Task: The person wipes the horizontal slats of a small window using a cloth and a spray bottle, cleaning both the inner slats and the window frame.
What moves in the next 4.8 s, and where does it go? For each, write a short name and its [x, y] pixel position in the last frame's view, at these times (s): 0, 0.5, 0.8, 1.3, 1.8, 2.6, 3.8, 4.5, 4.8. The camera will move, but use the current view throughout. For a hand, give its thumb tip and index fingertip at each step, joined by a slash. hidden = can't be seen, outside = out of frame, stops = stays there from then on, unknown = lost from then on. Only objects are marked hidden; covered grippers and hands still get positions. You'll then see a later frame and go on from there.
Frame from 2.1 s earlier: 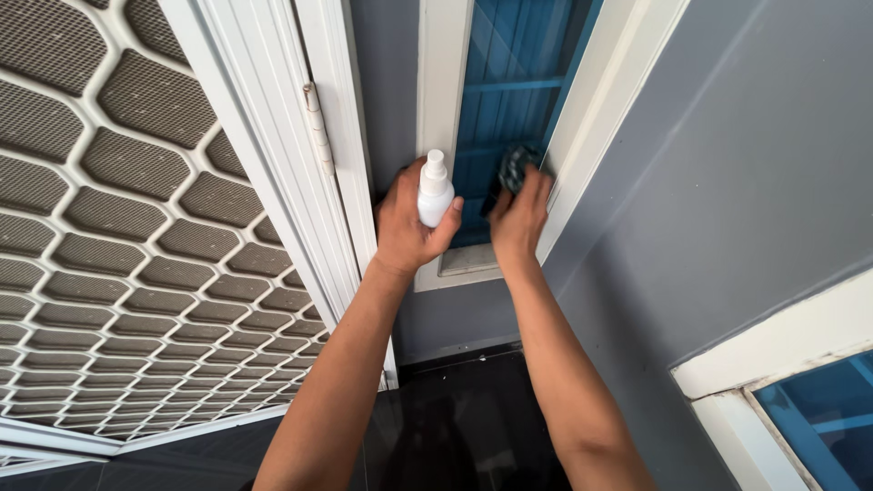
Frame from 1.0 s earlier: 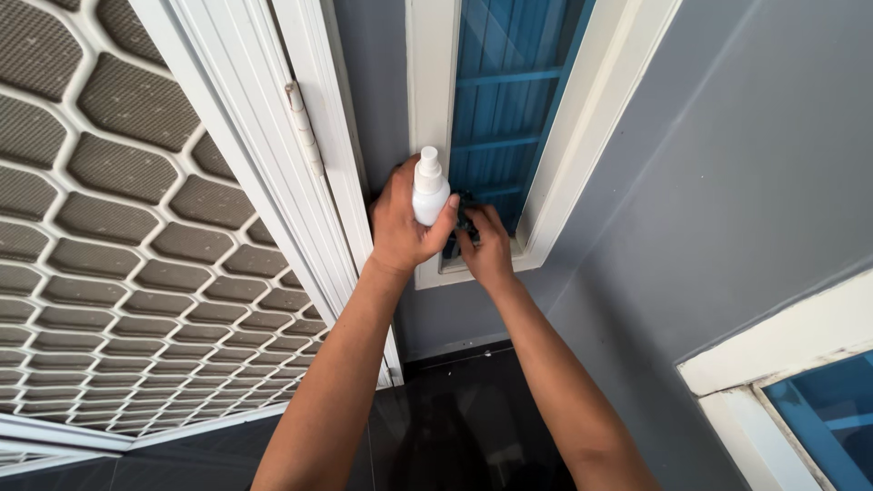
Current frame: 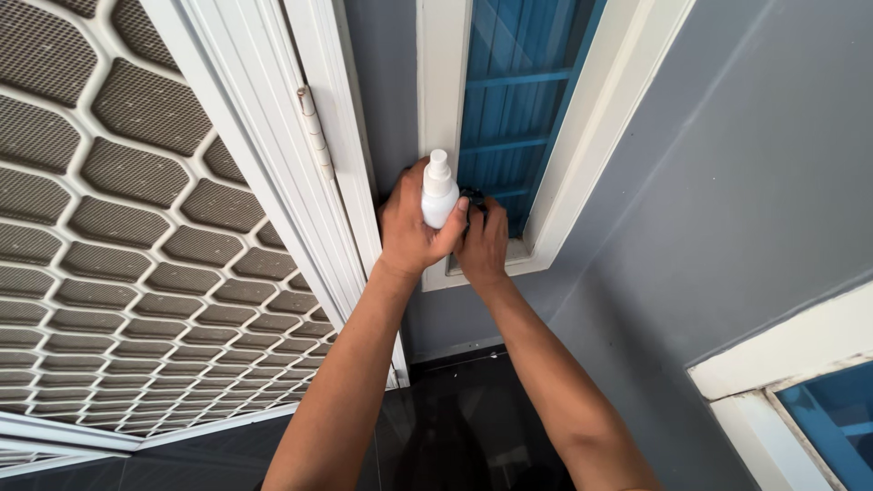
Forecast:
white spray bottle: [439, 199] [436, 199] [437, 201] [432, 202] [434, 200] [462, 256] [484, 274] [510, 262] [513, 255]
dark green plaid cloth: [473, 205] [507, 172] [479, 192] [521, 191] [470, 225] [552, 270] [545, 329] [551, 303] [555, 296]
left hand: [463, 200]/[433, 159] [461, 199]/[431, 160] [462, 201]/[432, 162] [458, 200]/[429, 161] [459, 199]/[426, 161] [481, 257]/[445, 214] [492, 269]/[479, 230] [519, 265]/[509, 215] [525, 258]/[515, 213]
right hand: [452, 218]/[467, 205] [497, 190]/[514, 169] [476, 213]/[488, 187] [517, 205]/[540, 177] [475, 238]/[476, 204] [560, 261]/[558, 242] [548, 321]/[545, 304] [559, 297]/[558, 280] [549, 294]/[564, 283]

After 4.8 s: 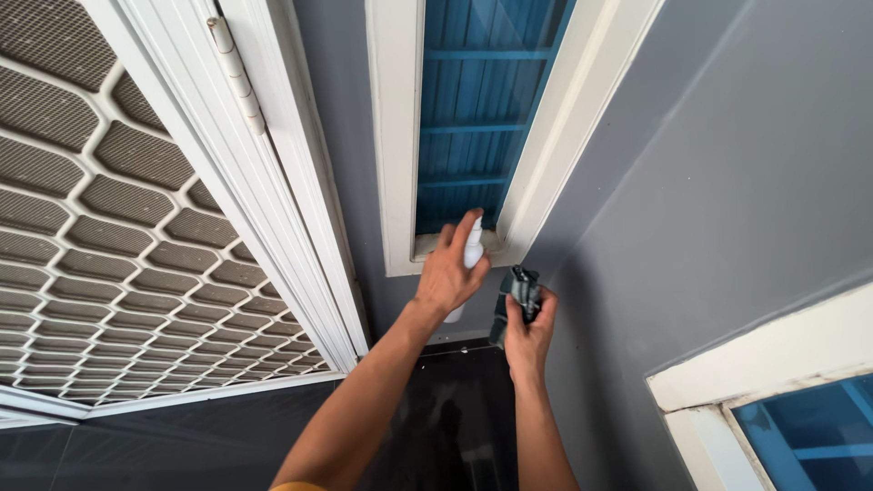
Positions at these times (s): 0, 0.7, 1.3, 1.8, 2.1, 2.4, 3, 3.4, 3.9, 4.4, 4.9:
white spray bottle: [472, 252] [394, 249] [385, 249] stops
dark green plaid cloth: [517, 299] [435, 224] [461, 221] [471, 223] [483, 208] [473, 226] [459, 217] [462, 207] [443, 210] [441, 198] [440, 186]
left hand: [485, 256]/[477, 209] [412, 253]/[398, 204] [409, 248]/[387, 196] stops
right hand: [510, 296]/[528, 286] [422, 249]/[437, 225] [435, 236]/[467, 217] [453, 226]/[467, 214] [462, 219]/[490, 205] [467, 235]/[464, 225] [453, 250]/[464, 217] [442, 222]/[462, 203] [426, 228]/[446, 219] [420, 218]/[437, 200] [414, 212]/[436, 197]

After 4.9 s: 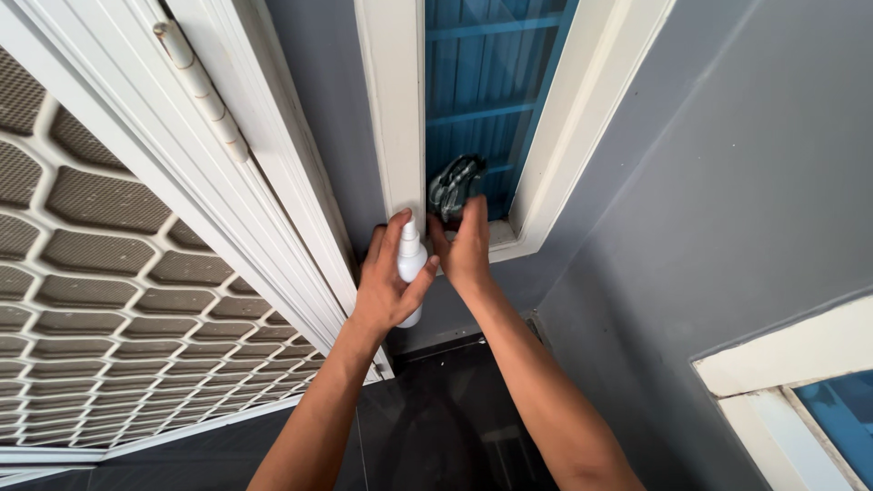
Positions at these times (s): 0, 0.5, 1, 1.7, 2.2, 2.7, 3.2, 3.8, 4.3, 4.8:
dark green plaid cloth: [456, 187] [464, 212] [446, 213] [470, 206] [475, 199] [453, 210] [445, 208] [487, 207] [485, 170] [491, 210]
right hand: [431, 218]/[452, 200] [449, 242]/[473, 216] [439, 251]/[454, 222] [461, 235]/[475, 208] [463, 224]/[477, 199] [442, 239]/[454, 212] [432, 242]/[449, 217] [493, 239]/[493, 217] [497, 202]/[507, 152] [482, 234]/[520, 189]

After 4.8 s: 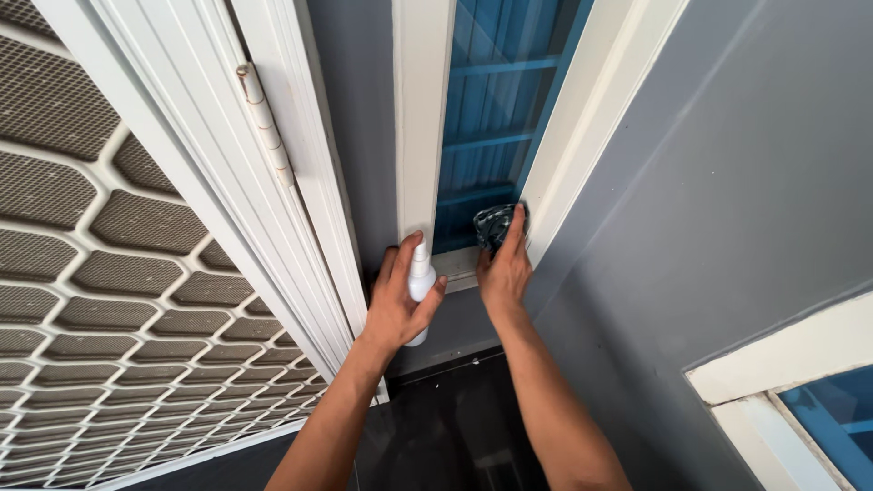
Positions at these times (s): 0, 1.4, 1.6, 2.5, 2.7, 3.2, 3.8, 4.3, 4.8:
white spray bottle: [421, 282] [418, 284] [420, 287] [422, 285] [423, 284] [421, 284] [421, 285] [459, 291] [480, 294]
dark green plaid cloth: [496, 226] [486, 274] [480, 293] [473, 234] [501, 226] [495, 212] [444, 252] [529, 341] [575, 386]
left hand: [442, 282]/[418, 232] [439, 282]/[416, 233] [442, 282]/[418, 233] [443, 282]/[417, 232] [444, 281]/[419, 231] [442, 280]/[417, 231] [441, 280]/[416, 232] [471, 293]/[460, 235] [487, 292]/[479, 235]
right hand: [488, 250]/[525, 206] [491, 287]/[495, 261] [505, 307]/[491, 281] [462, 234]/[475, 232] [498, 224]/[507, 221] [475, 233]/[491, 203] [445, 266]/[453, 240] [541, 349]/[527, 337] [584, 396]/[569, 384]

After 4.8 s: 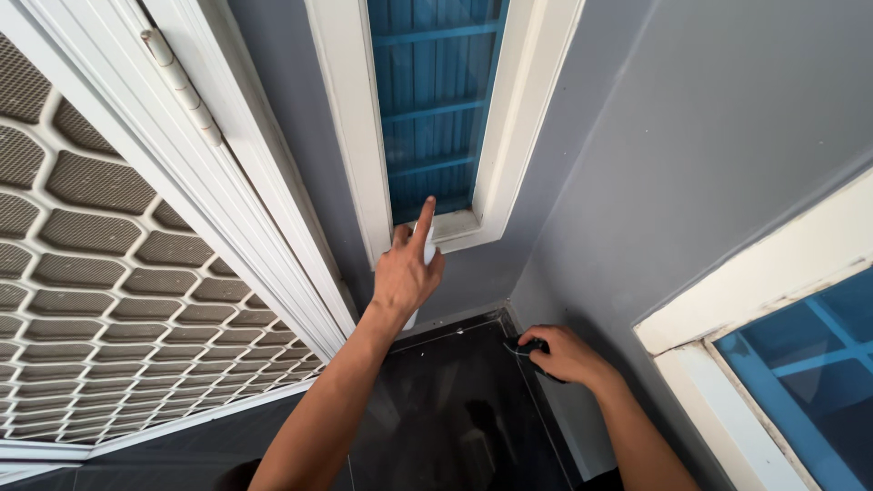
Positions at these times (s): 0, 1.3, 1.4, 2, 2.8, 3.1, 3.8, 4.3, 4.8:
white spray bottle: [427, 256] [350, 287] stops
dark green plaid cloth: [527, 349] [401, 231] [399, 238] [390, 236] [452, 221] [455, 204] [445, 225] [388, 130] [392, 219]
left hand: [435, 255]/[425, 199] [367, 289]/[345, 231] stops
right hand: [534, 358]/[522, 348] [410, 255]/[402, 219] [405, 256]/[399, 223] [402, 248]/[386, 217] [442, 244]/[445, 222] [457, 220]/[453, 203] [454, 240]/[456, 221] [396, 162]/[389, 108] [410, 218]/[396, 193]

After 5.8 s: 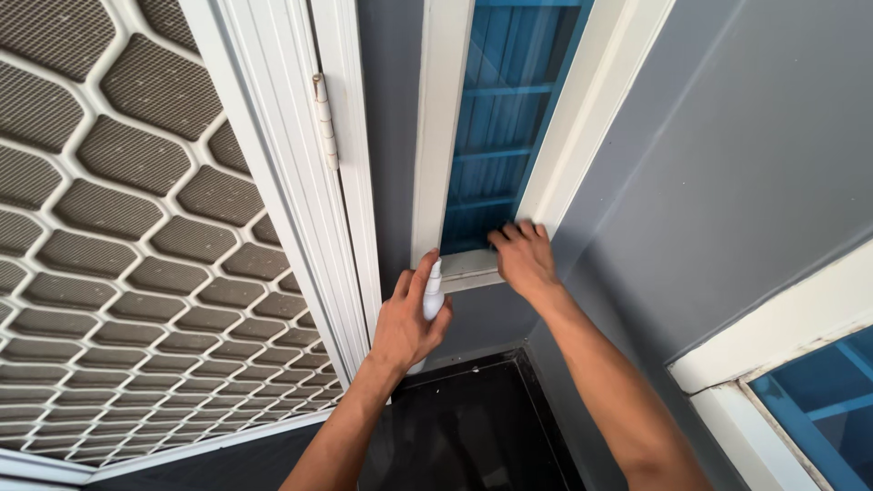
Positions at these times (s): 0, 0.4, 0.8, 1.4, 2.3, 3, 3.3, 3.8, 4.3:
white spray bottle: [432, 303] [462, 298] [512, 284] [589, 296] [678, 315] outside outside outside outside
dark green plaid cloth: [498, 237] [508, 287] [551, 316] [603, 311] [671, 330] outside outside outside outside
left hand: [446, 305]/[433, 251] [496, 301]/[458, 253] [546, 281]/[510, 240] [606, 297]/[586, 256] [695, 316]/[670, 269] outside outside outside outside
right hand: [504, 250]/[489, 233] [527, 297]/[520, 254] [571, 320]/[558, 281] [585, 322]/[615, 282] [655, 352]/[693, 304] outside outside outside outside

